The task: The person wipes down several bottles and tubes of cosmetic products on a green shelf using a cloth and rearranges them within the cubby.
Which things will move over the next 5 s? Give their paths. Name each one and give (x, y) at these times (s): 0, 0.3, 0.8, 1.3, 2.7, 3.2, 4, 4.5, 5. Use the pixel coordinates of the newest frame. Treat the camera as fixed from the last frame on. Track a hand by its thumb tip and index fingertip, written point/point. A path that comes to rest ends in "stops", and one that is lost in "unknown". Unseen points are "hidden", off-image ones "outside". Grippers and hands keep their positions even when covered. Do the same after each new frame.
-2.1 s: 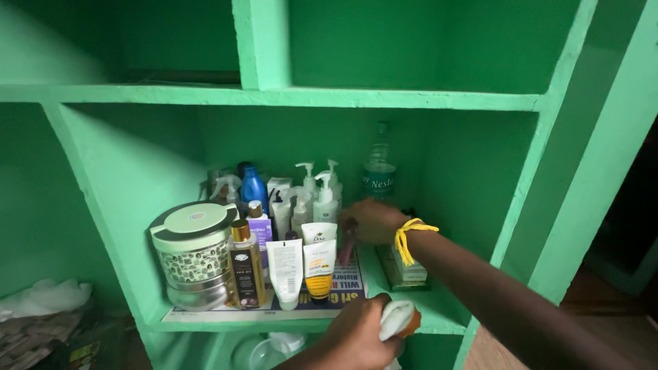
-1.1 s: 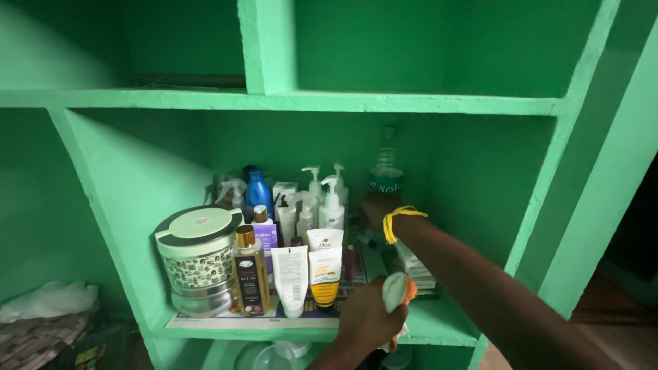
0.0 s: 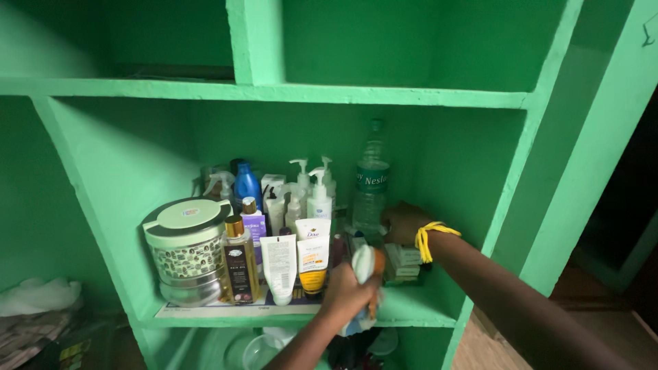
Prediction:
white, blue and orange striped cloth: (366, 280) (347, 223) (352, 265) (373, 299) (390, 297) (388, 299) (388, 297) (392, 298) (393, 301)
small white carton: (364, 252) (364, 252) (387, 269) (414, 232) (398, 218) (394, 217) (395, 219) (397, 235) (401, 237)
left hand: (379, 275)/(376, 276) (359, 205)/(360, 204) (367, 257)/(351, 255) (392, 277)/(383, 263) (398, 255)/(388, 225) (397, 261)/(389, 235) (398, 259)/(393, 232) (397, 260)/(391, 231) (391, 266)/(394, 232)
right hand: (383, 244)/(387, 227) (361, 242)/(357, 217) (356, 254)/(361, 235) (403, 231)/(413, 210) (394, 227)/(403, 206) (384, 233)/(402, 207) (394, 235)/(402, 203) (410, 223)/(414, 215) (403, 213)/(408, 189)

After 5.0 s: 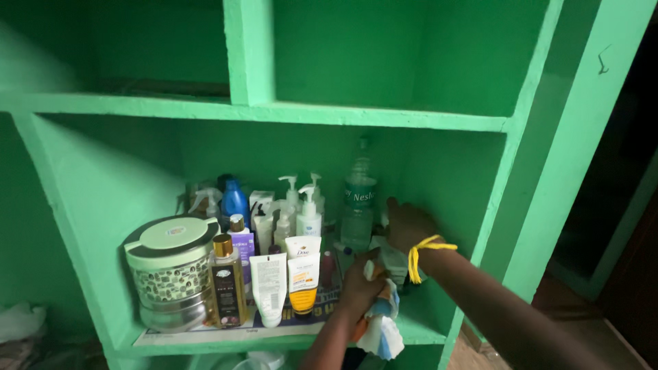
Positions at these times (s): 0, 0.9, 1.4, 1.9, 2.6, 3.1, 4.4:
white, blue and orange striped cloth: (380, 319) (382, 305) (380, 303) (382, 305) (379, 266) hidden (415, 244)
long white and blue carton: (391, 218) (410, 291) hidden hidden (408, 287) stops
left hand: (378, 284)/(380, 249) (372, 254)/(367, 238) (379, 253)/(374, 234) (381, 252)/(377, 232) (348, 194)/(338, 191) (339, 188)/(336, 189) (331, 206)/(329, 209)
right hand: (389, 230)/(393, 207) (399, 262)/(402, 253) (398, 261)/(404, 247) (394, 233)/(396, 233) (352, 204)/(347, 217) (382, 234)/(383, 216) (335, 242)/(333, 240)

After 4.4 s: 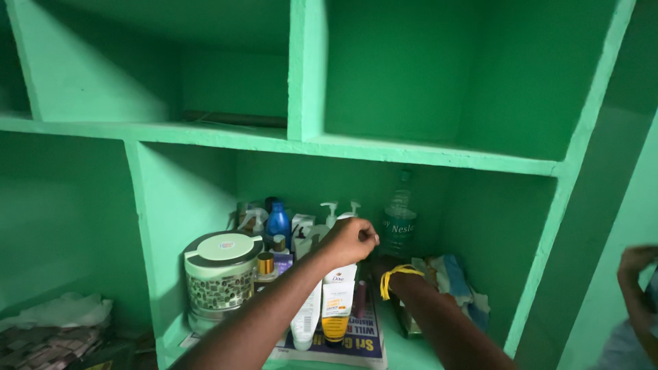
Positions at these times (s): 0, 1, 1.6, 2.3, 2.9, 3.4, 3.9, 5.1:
white, blue and orange striped cloth: (452, 283) (452, 283) (452, 283) (452, 283) (452, 283) (452, 283) (452, 283) (346, 251)
small white tube with blue cap: (379, 279) (379, 279) (379, 279) (379, 279) hidden hidden (361, 230) hidden
small pale green tube: hidden hidden hidden (377, 233) hidden hidden (376, 327) (376, 327)
left hand: (375, 240)/(373, 242) (380, 273)/(383, 268) (372, 249)/(377, 246) (385, 242)/(374, 226) (380, 330)/(381, 319) (379, 304)/(380, 295) (377, 238)/(369, 229) (331, 225)/(358, 226)
right hand: (375, 275)/(374, 273) (369, 252)/(370, 248) (386, 237)/(387, 232) (382, 261)/(378, 256) (366, 271)/(369, 270) (367, 254)/(373, 250) (391, 244)/(379, 243) (350, 245)/(347, 221)

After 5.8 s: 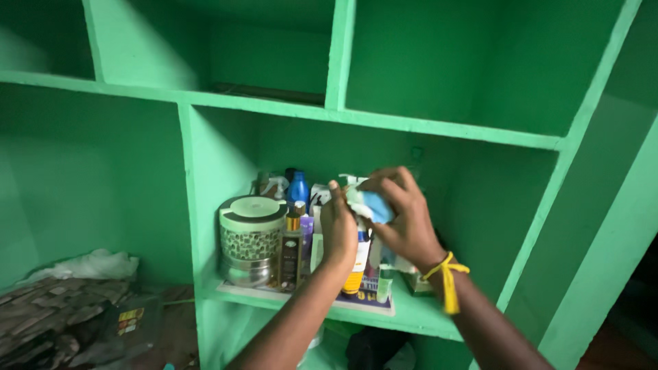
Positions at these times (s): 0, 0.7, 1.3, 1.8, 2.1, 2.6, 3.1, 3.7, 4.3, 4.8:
white, blue and orange striped cloth: (370, 206) (360, 191) (365, 183) (349, 183) (338, 197) (359, 173) (377, 169) (382, 175) (380, 173) (376, 178)
small white tube with blue cap: (362, 228) (359, 210) (349, 199) (335, 201) (330, 211) (333, 193) (357, 171) (359, 189) (349, 206) (352, 199)
left hand: (332, 184)/(363, 198) (331, 176)/(361, 197) (318, 167)/(352, 189) (304, 168)/(340, 191) (303, 167)/(335, 180) (331, 173)/(338, 181) (357, 151)/(363, 154) (362, 160)/(362, 161) (350, 165)/(357, 172) (339, 154)/(355, 161)
right hand: (365, 213)/(364, 186) (359, 190)/(348, 170) (363, 187)/(356, 162) (348, 187)/(340, 165) (346, 200)/(329, 176) (356, 170)/(359, 156) (376, 157)/(378, 141) (378, 169)/(377, 155) (373, 179)/(368, 158) (370, 182)/(365, 161)

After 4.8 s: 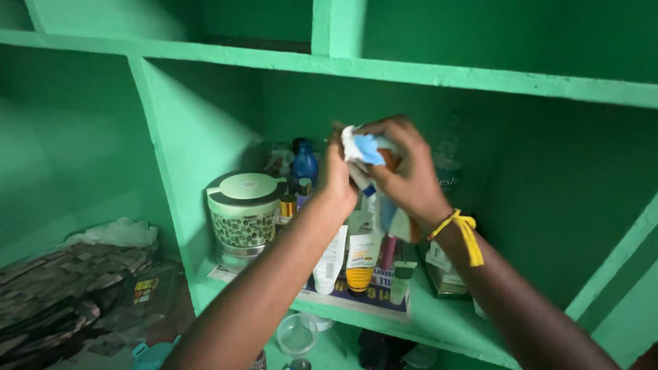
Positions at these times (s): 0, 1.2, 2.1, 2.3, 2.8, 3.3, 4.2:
white, blue and orange striped cloth: (372, 159) (400, 182) (432, 189) (435, 190) (472, 201) (488, 217) (452, 252)
small white tube with blue cap: (361, 179) (365, 146) (402, 158) (395, 162) (404, 166) (439, 206) hidden
left hand: (339, 123)/(362, 132) (358, 125)/(371, 130) (411, 165)/(407, 152) (411, 165)/(409, 162) (419, 175)/(413, 162) (422, 196)/(426, 184) (398, 256)/(403, 255)
right hand: (372, 162)/(365, 133) (407, 121)/(394, 122) (428, 124)/(425, 119) (436, 145)/(437, 127) (433, 184)/(435, 143) (446, 193)/(451, 165) (415, 238)/(401, 219)

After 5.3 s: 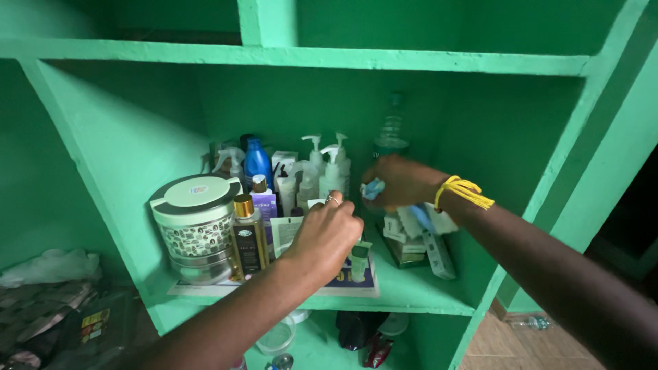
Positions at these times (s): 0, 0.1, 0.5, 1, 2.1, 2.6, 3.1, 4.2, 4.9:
white, blue and orange striped cloth: (411, 211) (412, 210) (391, 218) (394, 219) (409, 161) (403, 138) (379, 199) (435, 236) (432, 241)
clear water bottle with green label: (390, 149) (390, 149) (390, 149) (390, 149) (379, 158) (386, 155) (375, 151) stops
left hand: (332, 241)/(344, 235) (335, 243)/(347, 238) (342, 247)/(352, 242) (346, 244)/(352, 240) (359, 165)/(363, 160) (338, 149)/(338, 146) (319, 179)/(321, 174) (316, 228)/(316, 221) (314, 224)/(320, 218)
right hand: (373, 207)/(364, 190) (370, 204)/(359, 187) (361, 216)/(350, 200) (364, 215)/(345, 199) (380, 134)/(382, 97) (392, 138)/(388, 95) (358, 191)/(343, 173) (414, 195)/(408, 174) (354, 245)/(353, 236)

